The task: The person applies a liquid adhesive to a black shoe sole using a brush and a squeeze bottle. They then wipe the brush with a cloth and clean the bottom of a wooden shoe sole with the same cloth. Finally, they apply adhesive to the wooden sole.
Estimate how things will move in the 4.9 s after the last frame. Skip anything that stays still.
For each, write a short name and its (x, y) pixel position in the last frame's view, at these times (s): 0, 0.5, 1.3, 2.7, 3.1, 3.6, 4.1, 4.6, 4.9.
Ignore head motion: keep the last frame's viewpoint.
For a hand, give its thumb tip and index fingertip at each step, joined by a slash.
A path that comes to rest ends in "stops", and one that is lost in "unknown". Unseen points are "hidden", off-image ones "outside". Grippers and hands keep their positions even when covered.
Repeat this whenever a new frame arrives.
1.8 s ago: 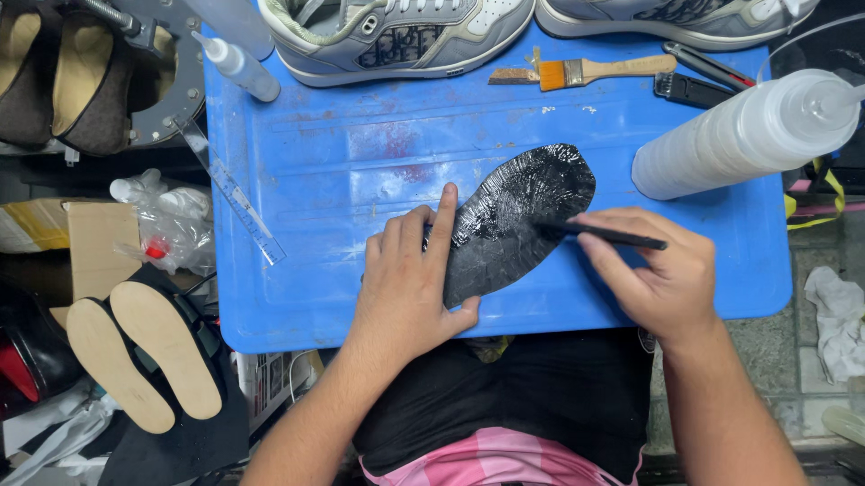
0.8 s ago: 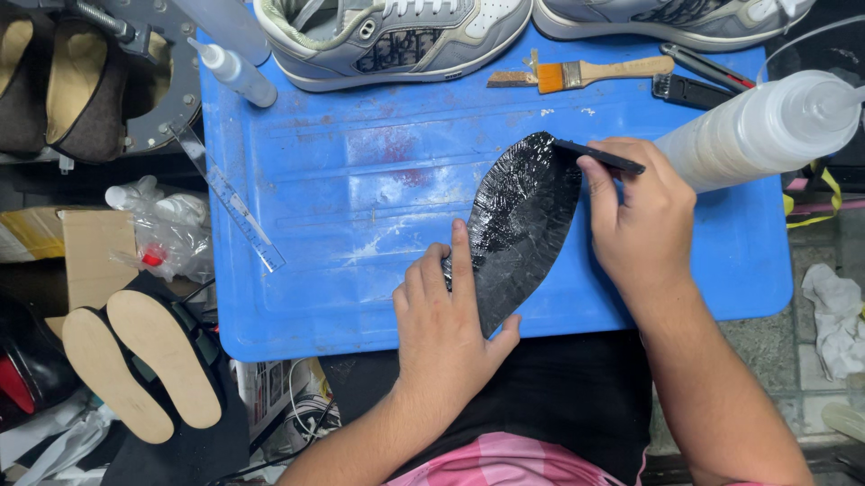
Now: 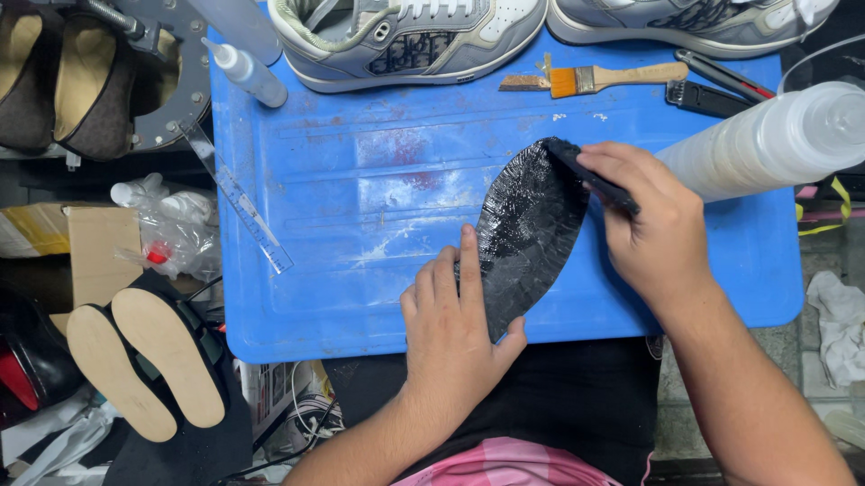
black glossy shoe sole: (520, 248) (512, 242) (518, 253) (503, 247) (512, 249) (506, 254) (492, 258) (487, 253) (480, 253)
black plastic brush: (591, 177) (566, 236) (582, 233) (661, 223) (632, 224) (663, 198) (543, 257) (489, 278) (531, 253)
left hand: (518, 323)/(459, 230) (515, 319)/(459, 231) (488, 375)/(449, 266) (454, 344)/(403, 214) (461, 333)/(422, 218) (462, 346)/(423, 230) (432, 357)/(402, 240) (353, 278)/(332, 245) (362, 281)/(365, 263)
right hand: (595, 184)/(584, 154) (557, 236)/(568, 222) (587, 245)/(576, 224) (647, 221)/(671, 212) (615, 212)/(639, 231) (652, 192)/(664, 201) (533, 257)/(546, 257) (484, 281)/(493, 272) (517, 253)/(530, 250)

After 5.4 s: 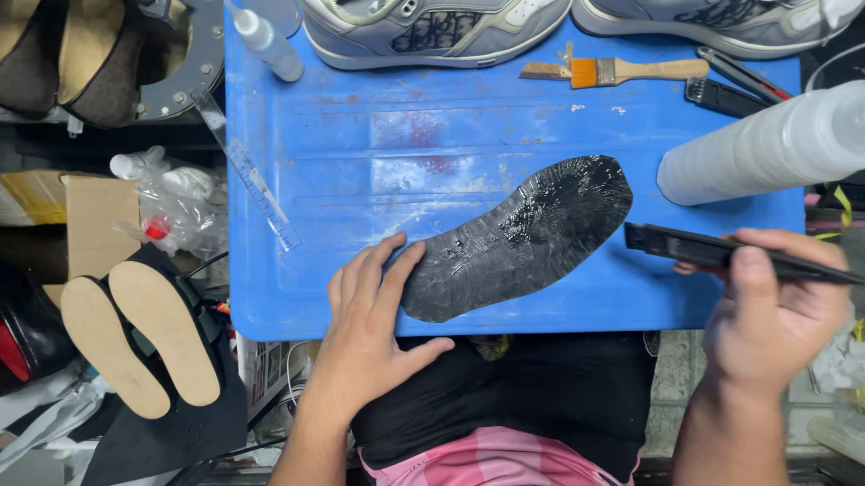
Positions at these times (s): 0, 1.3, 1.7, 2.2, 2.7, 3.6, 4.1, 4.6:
black plastic brush: (737, 257) (686, 247) (681, 275) (574, 326) (592, 318) (620, 307) (712, 289) (700, 279)
large translucent squeeze bottle: (770, 144) (777, 134) (717, 155) (530, 232) (518, 238) (604, 221) (728, 188) (724, 174)
left hand: (451, 348)/(417, 245) (417, 277)/(414, 244) (394, 267)/(395, 241) (360, 256)/(358, 234) (355, 257)/(350, 235) (348, 257)/(340, 233) (346, 256)/(333, 233) (353, 256)/(345, 234)
right hand: (736, 246)/(745, 244) (825, 162)/(679, 114) (808, 166)/(702, 144) (501, 293)/(513, 198) (488, 291)/(507, 209) (565, 267)/(606, 187) (685, 228)/(733, 171) (791, 171)/(721, 170)

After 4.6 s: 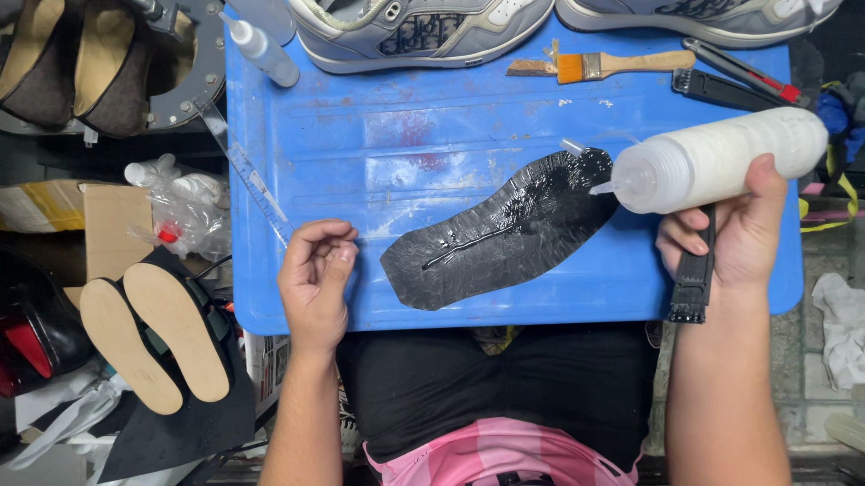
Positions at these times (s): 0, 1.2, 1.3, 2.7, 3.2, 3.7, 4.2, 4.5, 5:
black glossy shoe sole: (500, 234) (500, 234) (500, 234) (488, 247) (491, 246) stops
black plastic brush: (695, 267) (535, 231) (539, 227) (449, 304) (558, 249) (481, 296) (472, 317) (480, 290) (436, 312)
large translucent squeeze bottle: (716, 162) (755, 134) stops
left hand: (349, 250)/(342, 229) (483, 278)/(462, 227) (484, 257)/(474, 224) (404, 331)/(380, 246) (399, 326)/(383, 244) (400, 326)/(386, 241) (402, 329)/(392, 233) stops
right hand: (781, 156)/(713, 158) (559, 227)/(622, 214) (553, 217)/(613, 207) (442, 305)/(439, 284) (549, 243)/(552, 229) (474, 297)/(478, 278) (469, 312)/(469, 295) (476, 296)/(471, 281) (464, 325)/(432, 309)

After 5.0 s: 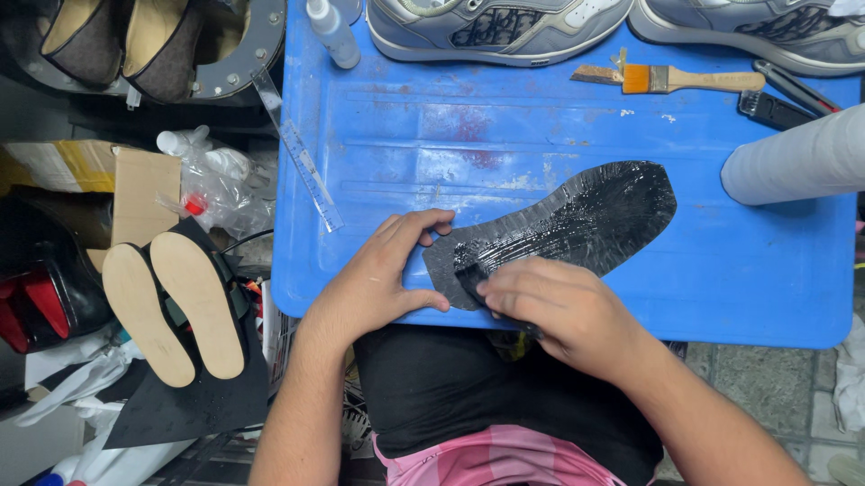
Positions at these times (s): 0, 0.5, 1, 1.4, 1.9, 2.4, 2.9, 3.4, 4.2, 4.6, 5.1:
black plastic brush: (495, 297) (655, 237) (487, 283) (650, 214) (489, 289) (518, 323) (695, 255) (724, 233) (654, 233) (674, 226) (584, 304)
right hand: (519, 313)/(494, 293) (634, 224)/(649, 220) (483, 280)/(494, 263) (642, 207)/(655, 201) (479, 292)/(486, 271) (507, 330)/(511, 307) (679, 252)/(701, 244) (700, 230)/(715, 221) (646, 229)/(658, 214) (662, 220)/(679, 209) (574, 303)/(588, 287)

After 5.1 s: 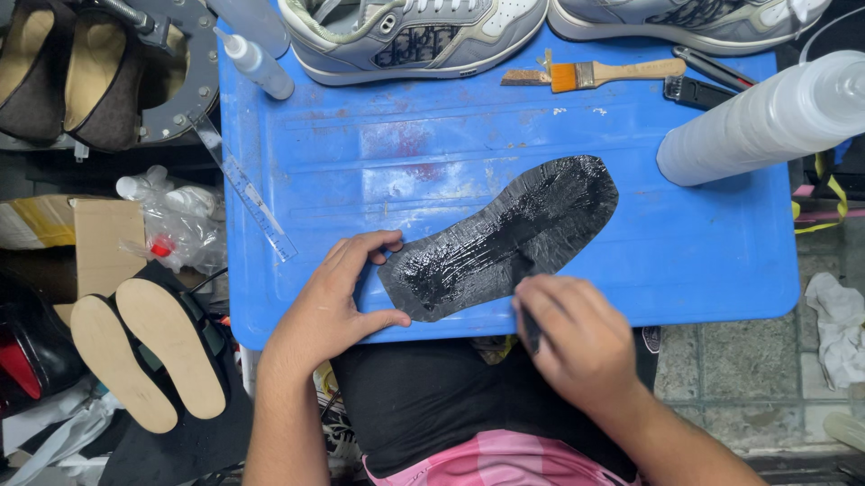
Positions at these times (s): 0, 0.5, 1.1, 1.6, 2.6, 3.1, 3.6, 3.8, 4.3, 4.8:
black glossy shoe sole: (499, 242) (499, 243) (503, 239) (502, 242) (503, 247) (533, 250) (544, 258) (548, 275) (646, 336) (712, 364)
black plastic brush: (526, 305) (606, 233) (505, 255) (463, 290) (687, 231) (719, 243) (689, 262) (692, 267) (685, 268) (685, 268)
left hand: (411, 328)/(396, 236) (409, 327)/(398, 238) (411, 327)/(400, 238) (410, 328)/(398, 236) (431, 334)/(408, 234) (456, 352)/(450, 220) (485, 358)/(456, 227) (510, 384)/(453, 241) outside/(518, 314) (629, 278)/(667, 274)
right hand: (518, 305)/(526, 289) (589, 228)/(604, 213) (496, 256)/(506, 242) (457, 293)/(464, 273) (681, 228)/(697, 220) (757, 249)/(785, 248) (713, 280)/(737, 271) (693, 307)/(683, 299) (698, 378)/(601, 292) (811, 433)/(677, 341)

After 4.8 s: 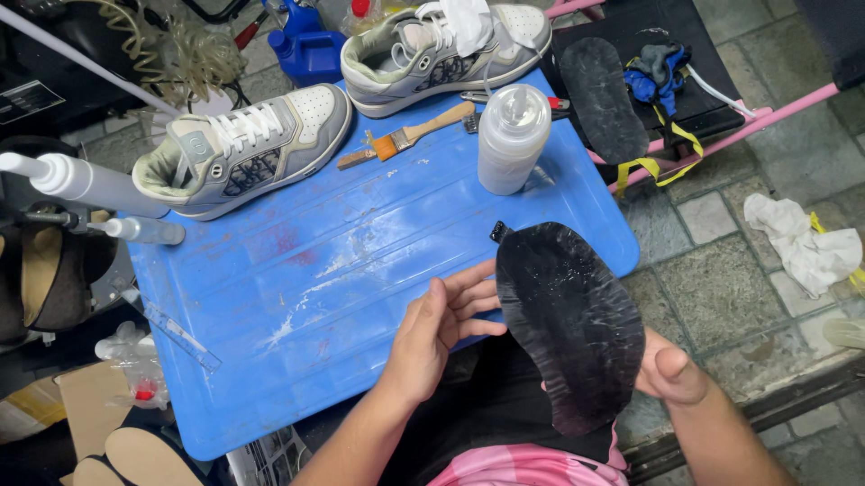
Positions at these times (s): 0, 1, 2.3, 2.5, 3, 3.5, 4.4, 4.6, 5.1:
black glossy shoe sole: (570, 324) (745, 196) (725, 85) (709, 67) (699, 77) stops
blue and grey cloth: (657, 77) (657, 77) (657, 77) (657, 77) (657, 77) (675, 81) outside (852, 283) (513, 319)
left hand: (433, 276)/(498, 263) (490, 323)/(487, 330) (468, 343)/(464, 365) (471, 358)/(467, 378) (470, 359)/(466, 379) (482, 360)/(481, 367) (503, 347)/(499, 338) (535, 361)/(527, 352) (491, 345)/(478, 297)
right hand: (682, 357)/(575, 315) (832, 179)/(739, 165) (699, 96)/(760, 47) (692, 89)/(740, 59) (682, 109)/(739, 55) (674, 117)/(675, 105) outside (823, 311)/(849, 320) (527, 364)/(528, 336)

